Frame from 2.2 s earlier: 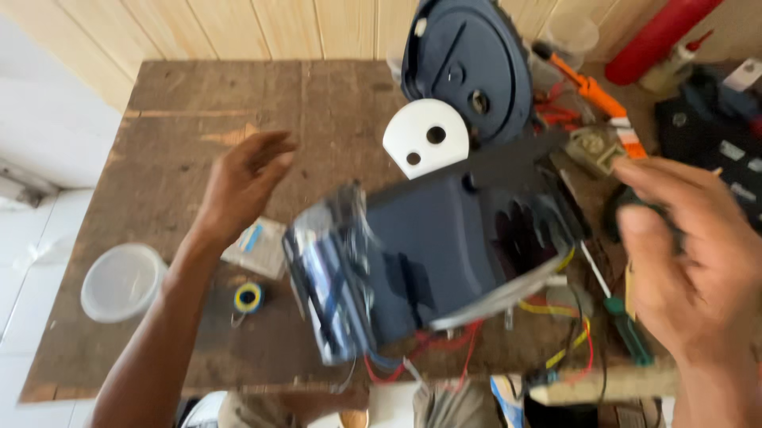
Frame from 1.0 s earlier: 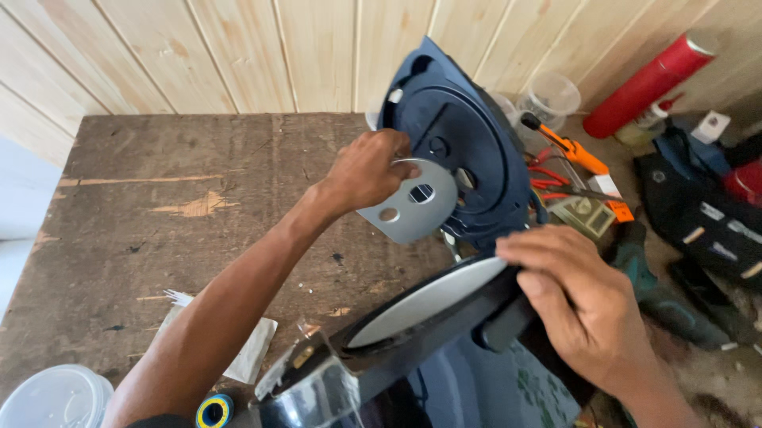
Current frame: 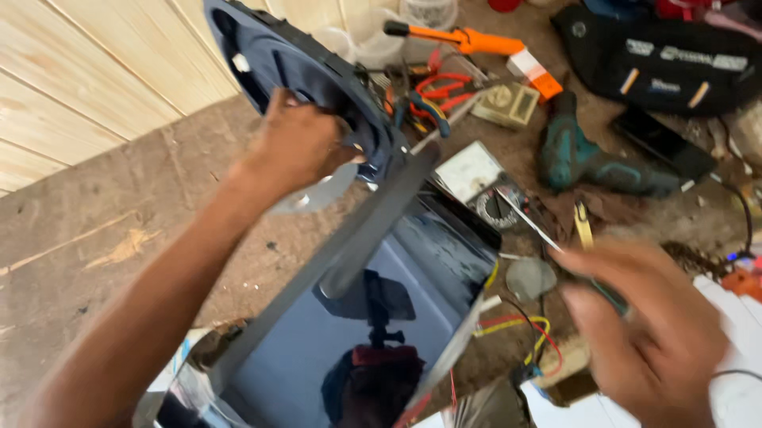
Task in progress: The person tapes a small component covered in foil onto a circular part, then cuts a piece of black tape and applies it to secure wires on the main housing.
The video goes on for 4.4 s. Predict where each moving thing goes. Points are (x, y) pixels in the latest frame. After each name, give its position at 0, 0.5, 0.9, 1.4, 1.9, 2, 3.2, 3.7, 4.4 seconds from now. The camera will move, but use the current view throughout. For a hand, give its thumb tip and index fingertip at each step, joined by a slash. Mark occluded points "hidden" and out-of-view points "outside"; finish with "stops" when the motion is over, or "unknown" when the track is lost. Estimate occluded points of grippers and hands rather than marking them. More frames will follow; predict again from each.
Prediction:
round metal plate with two holes and red wire: (316, 190) (268, 159) (269, 176) (266, 161) (255, 153) (245, 156) (34, 183) (46, 190) (200, 218)
left hand: (363, 170)/(337, 151) (340, 161)/(346, 161) (354, 162)/(351, 167) (343, 158)/(344, 171) (334, 160)/(332, 160) (328, 155)/(332, 158) (40, 141)/(45, 157) outside (29, 54)/outside
right hand: (580, 297)/(571, 261) (326, 253)/(323, 222) (327, 256)/(329, 231) (326, 256)/(336, 237) (322, 262)/(339, 241) (319, 261)/(337, 244) (323, 256)/(340, 245) (318, 251)/(336, 246) (347, 287)/(336, 205)

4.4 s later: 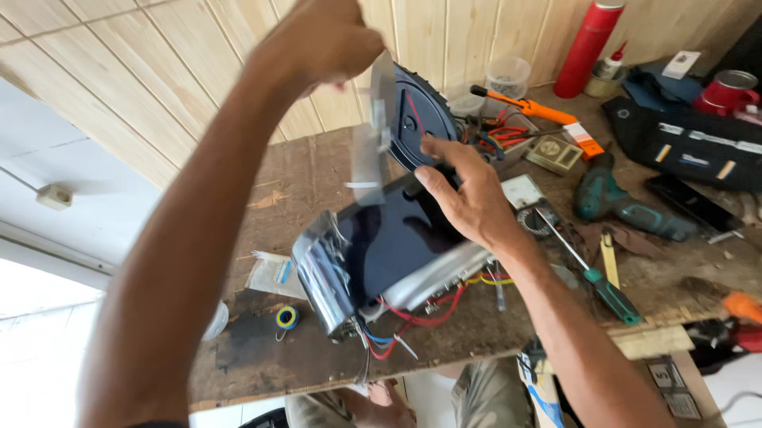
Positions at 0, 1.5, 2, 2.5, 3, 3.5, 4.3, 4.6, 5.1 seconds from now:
round metal plate with two holes and red wire: (379, 119) (399, 294) stops
square foil heating pad with green-printed backing: hidden hidden hidden hidden hidden hidden (364, 421) (387, 409) (408, 427)
right hand: (423, 174)/(425, 146) (399, 380)/(373, 323) (391, 393)/(389, 357) (451, 393)/(457, 358) outside/(489, 406) (407, 419)/(401, 399) outside/(385, 420) outside (435, 419)/(424, 403)

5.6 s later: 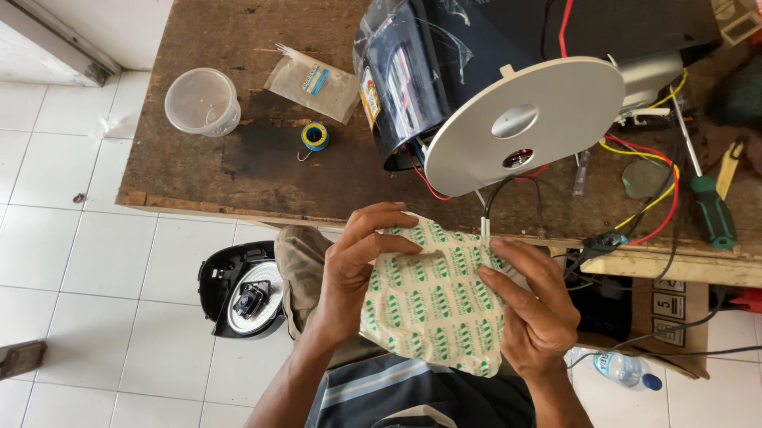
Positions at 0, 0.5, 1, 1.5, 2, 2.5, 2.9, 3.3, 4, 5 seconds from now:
round metal plate with two holes and red wire: (523, 126) (523, 126) (523, 126) (523, 126) (544, 123) (714, 176) (665, 177) (627, 192) (577, 170) (542, 176)
square foil heating pad with green-printed backing: (433, 295) (445, 301) (476, 249) (528, 150) (545, 177) (742, 280) outside (619, 309) (594, 190) (565, 186)
left hand: (423, 272)/(420, 258) (435, 272)/(433, 276) (414, 254)/(421, 248) (445, 173)/(420, 145) (486, 208)/(471, 170) (666, 365)/(703, 281) (625, 332)/(646, 289) (536, 194)/(532, 181) (523, 218)/(519, 191) (498, 177)/(514, 201)
right hand: (515, 286)/(482, 275) (462, 275)/(454, 272) (573, 247)/(570, 235) (573, 173)/(579, 173) (587, 187)/(590, 187) (640, 186)/(590, 200) (582, 223)/(567, 222) (578, 251)/(525, 212) (670, 195)/(688, 197) (626, 189)/(629, 192)

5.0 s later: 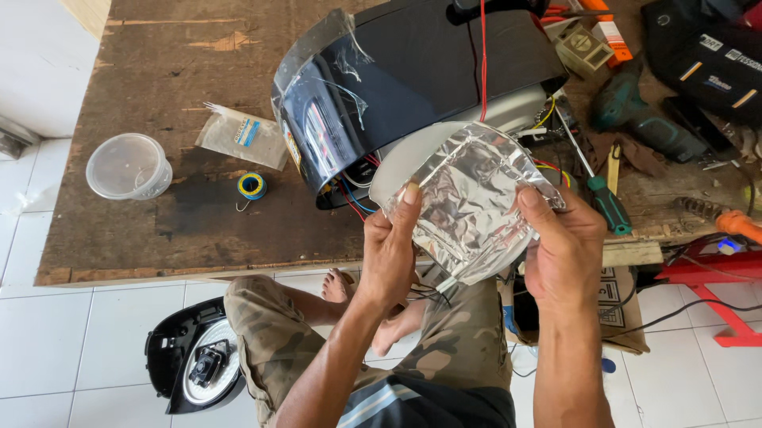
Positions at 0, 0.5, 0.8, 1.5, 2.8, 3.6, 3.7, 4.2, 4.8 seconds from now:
round metal plate with two holes and red wire: (452, 196) (453, 194) (453, 193) (452, 193) (445, 188) (446, 184) (444, 183) (446, 192) (448, 189)
square foil heating pad with green-printed backing: (474, 202) (472, 200) (469, 200) (462, 197) (463, 198) (462, 198) (462, 199) (458, 209) (463, 198)
left hand: (415, 202)/(434, 222) (409, 202)/(426, 232) (403, 202)/(416, 205) (437, 198)/(442, 179) (415, 188)/(420, 198) (424, 193)/(431, 194) (424, 190)/(432, 186) (419, 195)/(429, 200) (428, 208)/(396, 253)
right hand: (523, 198)/(527, 200) (532, 196)/(545, 198) (530, 201)/(550, 194) (519, 194)/(530, 175) (483, 132)/(486, 147) (434, 166)/(467, 166) (428, 169)/(472, 161) (459, 136)/(467, 156) (517, 174)/(565, 133)

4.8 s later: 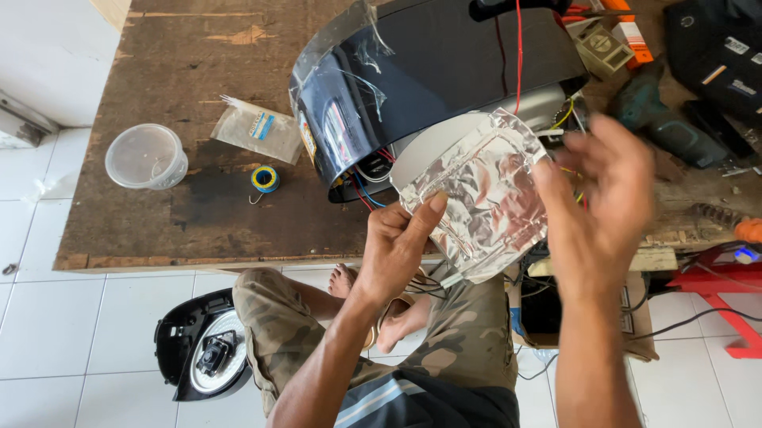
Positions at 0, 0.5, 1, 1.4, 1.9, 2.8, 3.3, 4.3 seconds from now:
round metal plate with two holes and red wire: (464, 187) (480, 189) (469, 194) (462, 196) (464, 195) (459, 187) (454, 187) (441, 177)
square foil heating pad with green-printed backing: (479, 196) (501, 188) (487, 187) (479, 191) (481, 188) (474, 181) (471, 180) (456, 181)
left hand: (443, 205)/(409, 249) (454, 222)/(462, 236) (440, 231)/(441, 231) (450, 214)/(452, 213) (470, 227)/(462, 208) (494, 254)/(464, 216) (487, 259)/(462, 231) (442, 255)/(427, 241)
right hand: (535, 173)/(587, 134) (522, 241)/(517, 261) (510, 239)/(507, 258) (504, 241)/(503, 260) (509, 234)/(502, 258) (518, 232)/(510, 255) (524, 219)/(513, 239) (474, 238)/(465, 231)

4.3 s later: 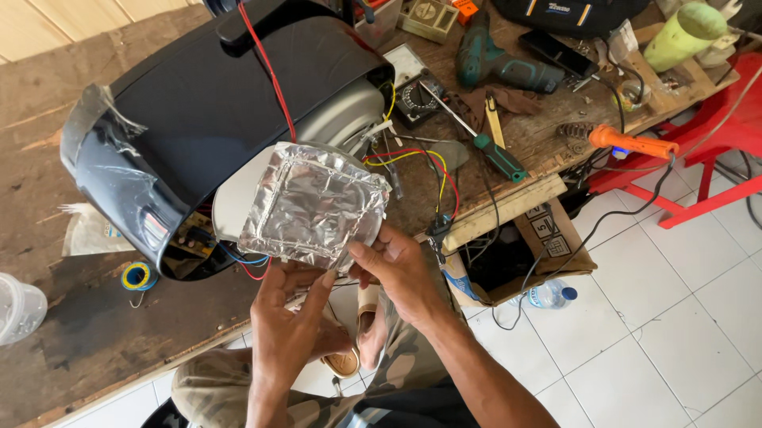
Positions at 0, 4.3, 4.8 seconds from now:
round metal plate with two holes and red wire: (298, 208) (313, 189) (313, 189)
square foil heating pad with green-printed backing: (316, 206) (328, 188) (328, 188)
right hand: (352, 254)/(348, 248) (508, 110)/(513, 137) outside

